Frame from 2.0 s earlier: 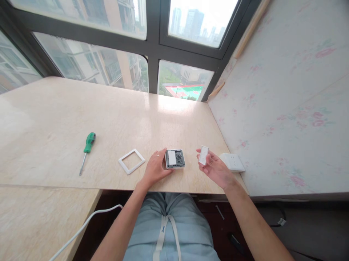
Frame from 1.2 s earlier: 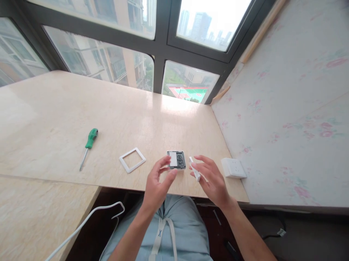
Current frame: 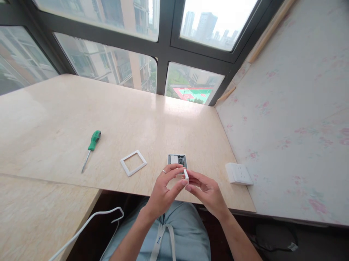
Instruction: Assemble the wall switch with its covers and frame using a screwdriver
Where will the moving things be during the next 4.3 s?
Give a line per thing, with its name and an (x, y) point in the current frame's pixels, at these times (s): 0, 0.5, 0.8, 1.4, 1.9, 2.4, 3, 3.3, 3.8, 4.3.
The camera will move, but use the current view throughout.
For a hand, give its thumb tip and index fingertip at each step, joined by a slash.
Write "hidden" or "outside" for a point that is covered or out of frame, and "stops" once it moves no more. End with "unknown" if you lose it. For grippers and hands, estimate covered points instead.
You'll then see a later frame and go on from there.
wall switch body: (177, 160) (178, 164) (182, 168) (189, 174) (190, 174) (188, 173) (178, 173) (176, 173) stops
white rocker cover: (186, 175) (194, 168) (197, 168) (192, 171) (192, 170) (189, 170) (182, 171) (181, 171) stops
left hand: (185, 180)/(186, 170) (173, 174)/(171, 150) (178, 177)/(178, 154) (185, 182)/(192, 160) (185, 181)/(191, 161) (185, 181)/(186, 160) (178, 182)/(172, 162) (177, 183)/(170, 162) stops
right hand: (187, 187)/(185, 171) (196, 168)/(193, 161) (197, 167)/(196, 160) (194, 171)/(193, 164) (193, 171)/(192, 166) (192, 169)/(190, 167) (183, 182)/(182, 166) (183, 182)/(181, 165) (183, 180)/(179, 166) (179, 185)/(177, 166)

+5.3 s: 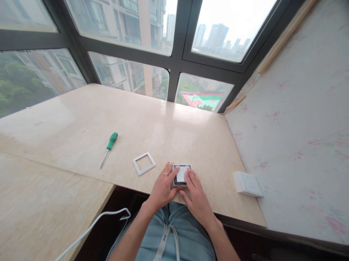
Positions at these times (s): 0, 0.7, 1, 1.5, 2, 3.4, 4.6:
white square switch frame: (144, 164) (144, 164) (144, 164) (144, 164) (144, 164) (163, 157) (182, 172)
left hand: (177, 186)/(180, 167) (174, 183)/(178, 166) (170, 184)/(173, 169) (173, 183)/(173, 170) (173, 185)/(173, 172) (166, 189)/(168, 177) (178, 184)/(175, 161)
right hand: (184, 189)/(184, 171) (185, 189)/(185, 173) (186, 189)/(186, 173) (185, 189)/(186, 173) (182, 170)/(179, 164) (164, 169)/(163, 143) (186, 186)/(187, 161)

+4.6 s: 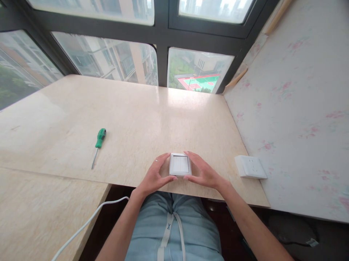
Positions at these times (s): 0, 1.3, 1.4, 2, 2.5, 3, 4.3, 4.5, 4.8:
wall switch body: (180, 165) (180, 165) (181, 165) (180, 166) (183, 163) (214, 165) (225, 166) (226, 165) (230, 164)
white rocker cover: (184, 164) (184, 164) (184, 164) (184, 164) (186, 159) (220, 164) (230, 165) (232, 164) (234, 164)
white square switch frame: (180, 164) (180, 164) (180, 164) (181, 164) (183, 161) (216, 164) (226, 165) (228, 164) (230, 163)
left hand: (176, 177)/(171, 153) (177, 175)/(176, 154) (178, 176)/(175, 154) (177, 178)/(173, 153) (182, 174)/(171, 150) (210, 174)/(210, 152) (229, 177)/(221, 156) (230, 175)/(222, 155) (231, 174)/(223, 151)
right hand: (184, 178)/(184, 152) (186, 177)/(186, 152) (186, 177)/(187, 152) (184, 180)/(188, 151) (201, 184)/(206, 164) (234, 188)/(232, 180) (237, 176)/(234, 170) (239, 174)/(237, 170) (243, 179)/(240, 175)

